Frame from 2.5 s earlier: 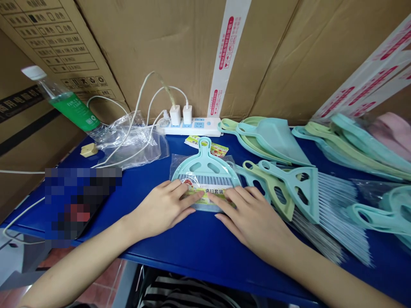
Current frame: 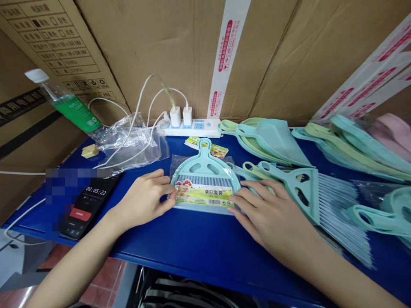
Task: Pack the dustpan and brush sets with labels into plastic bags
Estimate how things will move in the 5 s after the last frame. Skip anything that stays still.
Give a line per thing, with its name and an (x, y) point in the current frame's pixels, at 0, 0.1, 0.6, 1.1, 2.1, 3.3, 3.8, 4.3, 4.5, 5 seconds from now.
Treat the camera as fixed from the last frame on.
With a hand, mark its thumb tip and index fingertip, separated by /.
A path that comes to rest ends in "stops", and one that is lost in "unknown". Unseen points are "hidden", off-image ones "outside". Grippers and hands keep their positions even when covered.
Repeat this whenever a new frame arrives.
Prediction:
left hand: (177, 190)/(167, 203) (177, 190)/(167, 203) (184, 195)/(181, 196) (187, 203)/(203, 198) (177, 198)/(189, 199) (171, 189)/(176, 196) (170, 188)/(171, 195) (176, 188)/(170, 196) (175, 187)/(167, 198) (178, 190)/(167, 209)
right hand: (232, 201)/(232, 204) (232, 200)/(233, 204) (228, 202)/(230, 201) (216, 208)/(211, 199) (226, 201)/(225, 201) (236, 193)/(238, 201) (233, 195)/(238, 202) (240, 193)/(236, 199) (239, 194)/(235, 198) (236, 182)/(235, 163)

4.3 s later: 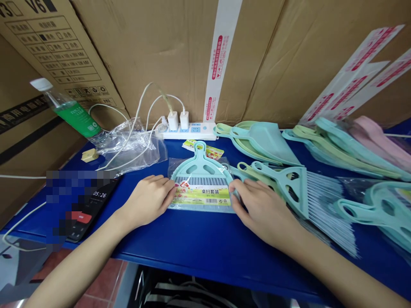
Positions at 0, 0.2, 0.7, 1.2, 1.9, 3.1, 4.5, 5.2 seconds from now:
bagged mint dustpan and brush set: (200, 180) (200, 179) (203, 174) (215, 172) (219, 176) hidden (404, 211) (409, 211)
mint blue hand brush: (301, 192) (301, 192) (301, 192) (301, 192) (301, 192) (301, 192) (301, 192) (309, 192)
left hand: (175, 188)/(169, 196) (174, 188)/(166, 198) (176, 190)/(166, 208) (189, 207)/(180, 223) (175, 178)/(177, 176) (190, 200)/(194, 203) (195, 207)/(189, 211) (257, 149)/(267, 152)
right hand: (235, 191)/(231, 197) (234, 192)/(230, 196) (230, 180)/(230, 164) (221, 186)/(217, 177) (232, 178)/(223, 168) unknown

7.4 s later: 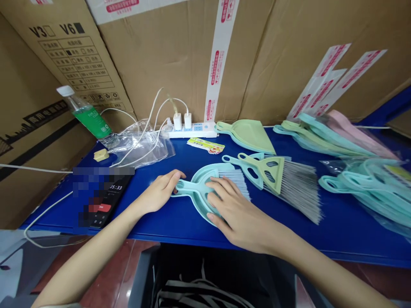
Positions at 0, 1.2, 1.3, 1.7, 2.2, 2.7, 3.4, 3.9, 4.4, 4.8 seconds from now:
mint blue dustpan: (215, 193) (223, 202) (223, 202) (223, 202) (223, 202) (217, 200) stops
mint blue hand brush: (215, 183) (214, 197) (214, 197) (214, 198) (214, 198) (209, 196) stops
light green brush with gray bristles: (277, 175) (277, 175) (277, 175) (277, 175) (277, 175) (277, 175) (276, 170) (283, 172) (288, 172) (288, 172)
mint blue hand brush: (256, 175) (256, 175) (256, 175) (256, 175) (256, 175) (256, 175) (256, 175) (268, 174) (277, 165) (277, 165)
left hand: (180, 172)/(186, 183) (192, 181)/(193, 190) (191, 182)/(194, 189) (191, 182)/(196, 189) (192, 184)/(196, 188) (187, 184)/(189, 189) (186, 183)/(188, 188) (184, 184)/(186, 192) stops
right hand: (209, 212)/(209, 212) (203, 209)/(189, 183) (203, 208)/(189, 184) (203, 205)/(189, 183) (203, 206)/(188, 184) (238, 163)/(232, 152) (237, 161)/(229, 157) (251, 162)/(241, 158) (218, 172)/(213, 171) (220, 171)/(221, 178)

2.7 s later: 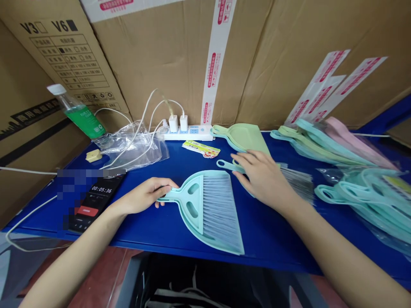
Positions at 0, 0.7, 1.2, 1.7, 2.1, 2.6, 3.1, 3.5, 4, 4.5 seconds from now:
light green brush with gray bristles: (273, 181) (269, 179) (277, 181) (282, 180) stops
mint blue hand brush: (249, 183) (249, 183) (262, 182) (271, 173) stops
yellow-green paper label: (201, 148) (201, 148) (201, 148) (201, 148) (201, 148) (201, 148) (201, 148) (201, 148) (203, 150) (203, 160)
left hand: (177, 190)/(179, 196) (176, 190)/(179, 194) (174, 191)/(176, 198) (173, 190)/(176, 199) (173, 190)/(176, 198) (172, 190)/(176, 198) (172, 190)/(175, 198) (177, 174)/(181, 180) (200, 157)/(209, 150) unknown
right hand: (231, 169)/(227, 157) (231, 167)/(223, 162) (245, 168)/(236, 164) (210, 178)/(205, 177) (212, 177)/(213, 184) (222, 180)/(225, 187) (226, 183)/(231, 190) (216, 180)/(208, 177) (209, 179)/(206, 183) (219, 179)/(222, 186)

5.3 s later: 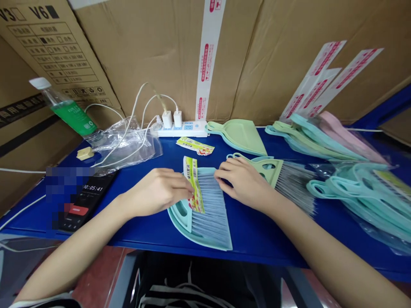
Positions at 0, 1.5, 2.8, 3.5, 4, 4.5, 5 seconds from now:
mint blue dustpan: (196, 208) (196, 208) (196, 208) (196, 208) (196, 196) (200, 195) (203, 191)
mint blue hand brush: (187, 210) (187, 210) (187, 210) (187, 210) (187, 191) (191, 189) (193, 186)
yellow-green paper label: (193, 185) (211, 206) (210, 194) (210, 194) (210, 194) (213, 193) (215, 189)
left hand: (190, 196)/(193, 201) (205, 257)/(214, 234) (199, 224)/(209, 217) (192, 203)/(198, 191) (180, 185)/(187, 173) (183, 183)/(190, 173) (184, 180)/(190, 170)
right hand: (218, 177)/(218, 184) (210, 194)/(205, 177) (206, 203)/(202, 172) (206, 201)/(201, 169) (206, 200)/(202, 169) (207, 202)/(202, 171) (213, 182)/(209, 159)

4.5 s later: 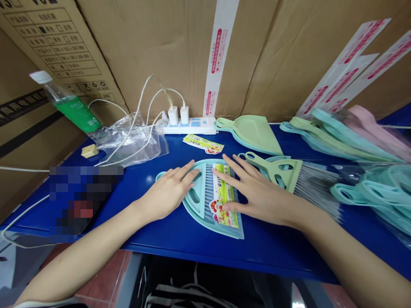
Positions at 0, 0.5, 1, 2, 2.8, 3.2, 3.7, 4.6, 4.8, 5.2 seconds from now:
mint blue dustpan: (209, 196) (212, 192) (214, 189) (213, 171) (225, 157) (229, 155) (228, 157) (238, 163) (241, 165) (249, 166)
mint blue hand brush: (201, 191) (204, 187) (205, 184) (205, 168) (217, 153) (220, 151) (219, 153) (229, 161) (232, 163) (238, 165)
yellow-green paper label: (224, 195) (226, 190) (227, 188) (229, 169) (243, 156) (245, 154) (245, 155) (255, 161) (259, 162) (268, 163)
clear plastic bag: (132, 142) (132, 142) (132, 142) (128, 143) (139, 152) (169, 175) (176, 189) (176, 193) stops
left hand: (191, 183)/(199, 172) (193, 180)/(198, 170) (198, 179)/(193, 165) (155, 150)/(153, 139) (153, 166)/(159, 165) (190, 193)/(195, 193) (192, 190)/(191, 181) (186, 186)/(189, 181) (188, 183)/(186, 190) (187, 184)/(184, 186)
right hand: (218, 205)/(211, 171) (225, 183)/(219, 158) (222, 180)/(225, 154) (225, 171)/(232, 145) (238, 158)/(251, 132) (239, 155)/(252, 129) (237, 161)/(253, 129) (249, 161)/(258, 137) (252, 162)/(257, 137) (259, 162)/(261, 134)

